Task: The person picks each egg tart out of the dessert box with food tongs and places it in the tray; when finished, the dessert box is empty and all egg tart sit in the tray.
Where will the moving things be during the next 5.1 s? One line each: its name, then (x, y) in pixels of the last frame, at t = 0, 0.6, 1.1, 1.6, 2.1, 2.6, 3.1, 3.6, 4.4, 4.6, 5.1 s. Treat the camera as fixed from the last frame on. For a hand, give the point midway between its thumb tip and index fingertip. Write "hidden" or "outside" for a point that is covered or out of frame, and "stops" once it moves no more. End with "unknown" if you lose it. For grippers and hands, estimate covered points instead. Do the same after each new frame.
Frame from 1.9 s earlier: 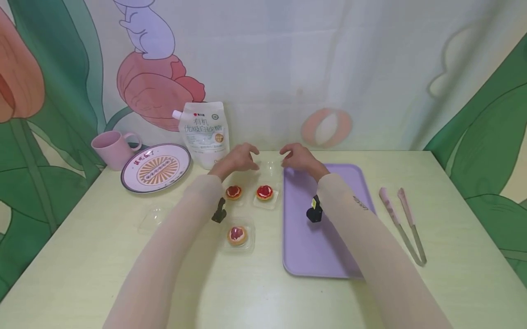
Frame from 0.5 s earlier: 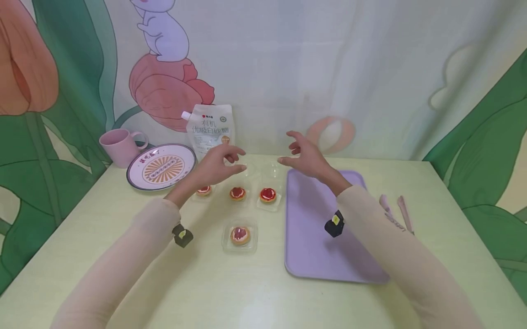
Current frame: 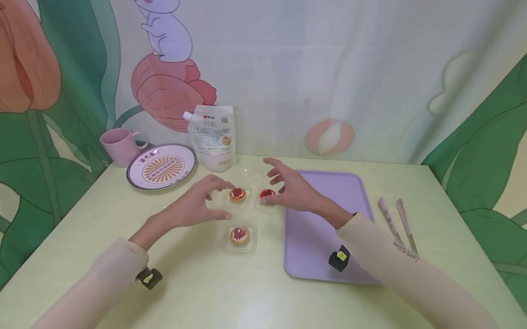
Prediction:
clear plastic dome lid: (240, 236) (240, 236) (239, 235) (240, 234) (239, 234) (240, 233) (241, 235) (242, 233) (242, 232) (242, 223) (230, 201)
left hand: (236, 199) (234, 231) (238, 231) (239, 229) (239, 229) (239, 229) (238, 230) (242, 229) (242, 230) (238, 221) (227, 189)
right hand: (262, 179) (243, 223) (238, 229) (242, 228) (243, 227) (243, 225) (241, 230) (245, 225) (241, 218) (243, 209) (241, 189)

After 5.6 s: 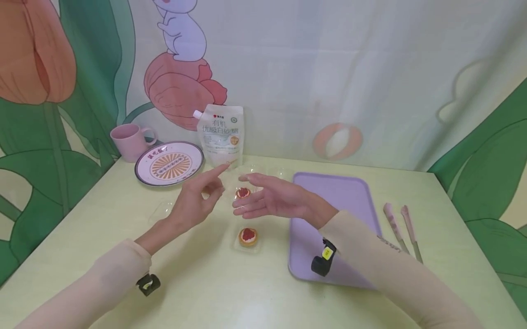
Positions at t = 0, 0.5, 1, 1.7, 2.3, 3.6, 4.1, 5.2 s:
clear plastic dome lid: (233, 188) (221, 188) (208, 207) (205, 219) stops
left hand: (229, 176) (215, 178) (202, 195) (196, 206) (199, 208) (188, 205) (192, 193) (211, 180)
right hand: (243, 180) (235, 182) (223, 197) (220, 209) (219, 210) (268, 176) (335, 168) (395, 199)

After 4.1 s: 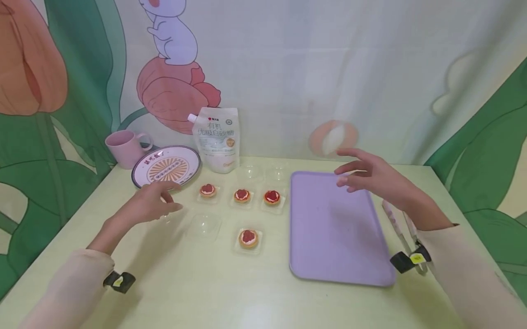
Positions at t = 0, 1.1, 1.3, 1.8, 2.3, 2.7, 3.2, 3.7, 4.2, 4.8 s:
pink-tipped metal tongs: (404, 234) (404, 234) (404, 234) (404, 234) (404, 236) (393, 234) (393, 232) (402, 238) (414, 242) (431, 221)
left hand: (190, 197) (209, 182) (209, 184) stops
right hand: (332, 166) (393, 195) (391, 196) (393, 198) (390, 213) (387, 210) (386, 221) (394, 228) (408, 239) (408, 223)

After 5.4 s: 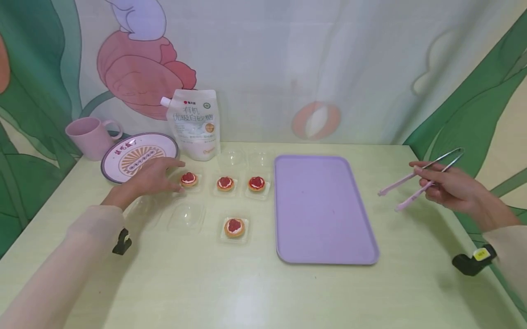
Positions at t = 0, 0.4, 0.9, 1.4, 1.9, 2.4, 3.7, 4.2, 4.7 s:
pink-tipped metal tongs: (423, 177) (414, 170) (349, 142) (276, 137) (241, 140) (216, 146) (195, 156) (189, 161) (192, 162)
right hand: (402, 168) (400, 159) (341, 137) (278, 132) (242, 137) (217, 141) (196, 153) (189, 164) (189, 166)

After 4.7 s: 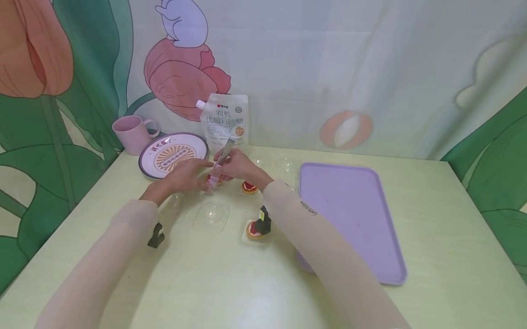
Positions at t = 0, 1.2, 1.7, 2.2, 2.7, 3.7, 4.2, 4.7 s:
pink-tipped metal tongs: (221, 163) (228, 162) (232, 162) (235, 160) (257, 146) (355, 151) (360, 166) (356, 168)
egg tart with red topping: (214, 180) (215, 178) (217, 178) (219, 175) (233, 160) (321, 160) (329, 175) (326, 179)
right hand: (218, 167) (223, 164) (226, 165) (228, 164) (248, 149) (334, 150) (341, 164) (339, 167)

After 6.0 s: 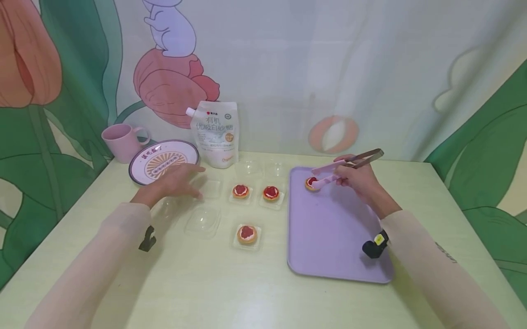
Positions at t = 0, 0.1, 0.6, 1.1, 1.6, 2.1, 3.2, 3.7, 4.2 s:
pink-tipped metal tongs: (348, 167) (349, 166) (344, 160) (326, 161) (282, 165) (264, 168) (257, 172) (258, 174) (268, 166)
egg tart with red topping: (240, 191) (240, 191) (240, 191) (240, 191) (240, 191) (240, 191) (240, 190) (241, 190) (247, 181)
left hand: (209, 181) (209, 180) (226, 181) (238, 188) stops
right hand: (329, 166) (330, 166) (328, 159) (312, 159) (273, 164) (258, 168) (250, 174) (252, 175) (261, 167)

